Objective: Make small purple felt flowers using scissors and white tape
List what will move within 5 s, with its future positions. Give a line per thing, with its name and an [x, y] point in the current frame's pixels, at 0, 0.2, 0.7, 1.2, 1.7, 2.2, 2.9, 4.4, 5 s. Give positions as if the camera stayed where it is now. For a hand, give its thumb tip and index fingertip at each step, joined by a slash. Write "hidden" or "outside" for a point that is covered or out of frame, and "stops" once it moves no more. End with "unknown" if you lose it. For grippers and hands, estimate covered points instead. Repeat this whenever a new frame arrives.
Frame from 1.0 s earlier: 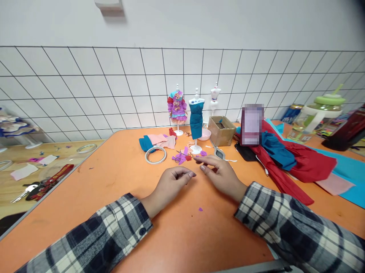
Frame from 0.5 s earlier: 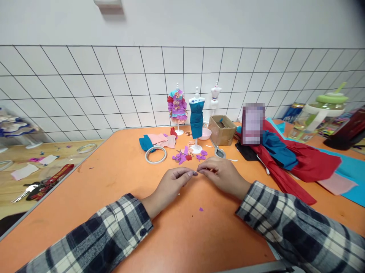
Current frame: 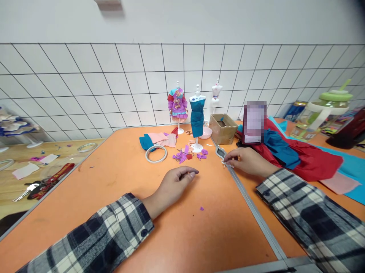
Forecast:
wide purple felt strip: [181, 156] [181, 156] [181, 156] [181, 156] [181, 156] [181, 156] [181, 156] [178, 163] [188, 171]
short white tape strip: hidden hidden hidden hidden [180, 197] [180, 197] [227, 119] hidden hidden
left hand: [195, 174]/[199, 175] [195, 175]/[199, 176] [195, 176]/[200, 176] [195, 175]/[200, 177] [194, 171]/[199, 169] [173, 159]/[179, 155] [169, 157]/[173, 155] [173, 160]/[173, 167] [187, 169]/[185, 170]
right hand: [229, 161]/[226, 164] [227, 165]/[224, 168] [231, 166]/[226, 168] [230, 163]/[226, 166] [220, 160]/[215, 157] [186, 204]/[179, 188] [232, 123]/[231, 123] [192, 176]/[187, 166] [191, 172]/[188, 172]

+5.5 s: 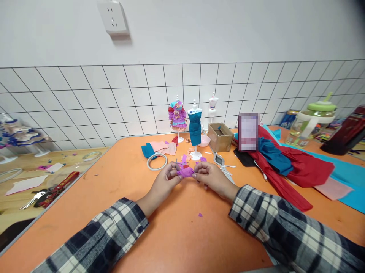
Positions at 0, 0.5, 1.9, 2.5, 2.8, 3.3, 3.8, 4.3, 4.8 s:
wide purple felt strip: [186, 172] [191, 168] [203, 182] [183, 193] [187, 198] [196, 191] [172, 187] [174, 179] [168, 191]
left hand: [185, 175]/[182, 172] [189, 177]/[187, 177] [199, 210]/[208, 206] [186, 191]/[188, 184] [184, 200]/[198, 190] [196, 198]/[198, 196] [173, 175]/[176, 180] [169, 170]/[169, 172] [165, 180]/[169, 182]
right hand: [192, 176]/[194, 174] [203, 163]/[203, 162] [204, 162]/[202, 157] [195, 205]/[194, 208] [198, 182]/[193, 176] [199, 181]/[196, 178] [188, 162]/[187, 162] [191, 157]/[190, 158] [192, 167]/[192, 169]

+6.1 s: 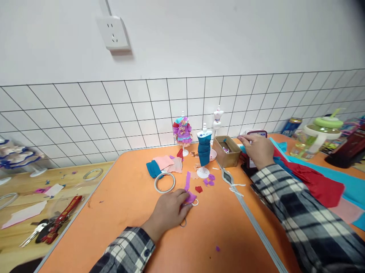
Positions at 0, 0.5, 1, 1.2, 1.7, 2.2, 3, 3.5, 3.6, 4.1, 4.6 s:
wide purple felt strip: [190, 198] [189, 199] [170, 203] [151, 195] [171, 205] [167, 199] [182, 220] [181, 230] [182, 226] [186, 231] [184, 233]
small metal scissors: [189, 210] [189, 210] [189, 210] [200, 215] [212, 227] [204, 222] [210, 246] [215, 249] [215, 251] [215, 255] [217, 249]
left hand: [189, 204]/[190, 198] [183, 198]/[185, 187] [162, 202]/[157, 206] [157, 184]/[156, 188] [169, 195]/[171, 194] [168, 196]/[167, 188] [188, 218]/[184, 197] [191, 225]/[192, 210] [192, 225]/[191, 223] [192, 227]/[190, 232] [192, 224]/[189, 230]
right hand: [241, 138]/[240, 138] [234, 147]/[231, 144] [184, 224]/[186, 204] [190, 218]/[190, 207] [211, 224]/[205, 221] [207, 222]/[202, 223] [209, 263]/[203, 253] [209, 254]/[201, 247] [210, 258]/[202, 250] [215, 262]/[202, 257] [216, 258]/[203, 254]

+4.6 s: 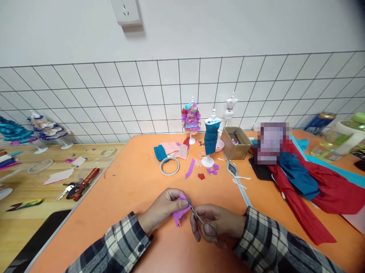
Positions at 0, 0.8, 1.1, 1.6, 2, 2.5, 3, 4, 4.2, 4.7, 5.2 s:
wide purple felt strip: [181, 209] [184, 210] [184, 213] [186, 213] [187, 212] [188, 215] [186, 218] [182, 211] [182, 186] [170, 169] [176, 186]
small metal scissors: [200, 218] [200, 219] [201, 220] [200, 219] [199, 220] [199, 221] [200, 218] [198, 210] [202, 186] [187, 171] [185, 176]
left hand: [188, 203]/[186, 208] [190, 206]/[188, 211] [191, 209]/[189, 215] [190, 208]/[191, 214] [191, 209]/[190, 216] [194, 214]/[191, 220] [195, 216]/[192, 220] [191, 203]/[189, 211] [181, 176]/[186, 177] [169, 166]/[170, 159] [173, 180]/[178, 173]
right hand: [206, 233]/[195, 229] [204, 232]/[194, 227] [205, 232]/[195, 230] [205, 235]/[193, 230] [201, 235]/[193, 230] [201, 236]/[194, 231] [203, 221]/[192, 230] [204, 217]/[191, 222] [196, 194]/[194, 191] [184, 176]/[188, 172] [186, 185]/[186, 179]

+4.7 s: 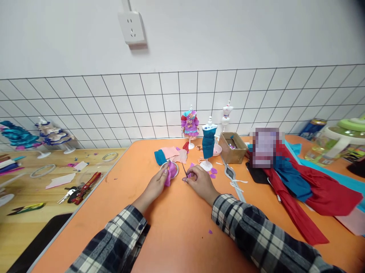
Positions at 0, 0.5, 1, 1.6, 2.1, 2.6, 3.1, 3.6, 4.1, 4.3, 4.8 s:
wide purple felt strip: [171, 173] [176, 190] [164, 177] [168, 187] [177, 184] [164, 188] [183, 193] [198, 194] [201, 192] stops
small metal scissors: [186, 174] [184, 180] [178, 195] [192, 192] [193, 195] [187, 188] [196, 175] stops
purple felt offcut: hidden hidden hidden hidden hidden [179, 182] [186, 175] stops
left hand: [170, 170]/[170, 163] [173, 183]/[177, 177] [160, 174]/[163, 169] [168, 186]/[168, 186] [174, 189]/[179, 183] [169, 178]/[170, 177] [183, 178]/[184, 173] [193, 174]/[193, 167] [201, 203]/[205, 190] [200, 202]/[204, 192] [205, 207]/[207, 208]
right hand: [184, 180]/[188, 176] [185, 189]/[185, 183] [183, 199]/[182, 193] [196, 198]/[195, 191] [200, 198]/[196, 194] [192, 189]/[187, 186] [191, 197]/[191, 181] [204, 210]/[200, 193] [213, 211]/[206, 192] [210, 203]/[208, 204] [210, 204]/[207, 204]

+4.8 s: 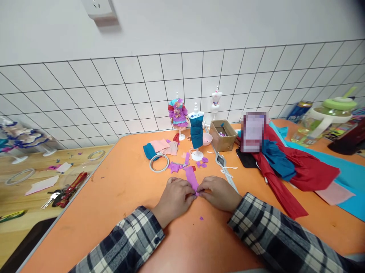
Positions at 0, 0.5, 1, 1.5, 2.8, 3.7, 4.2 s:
wide purple felt strip: [192, 180] [193, 179] [197, 180] [198, 181] [196, 184] [198, 187] [198, 189]

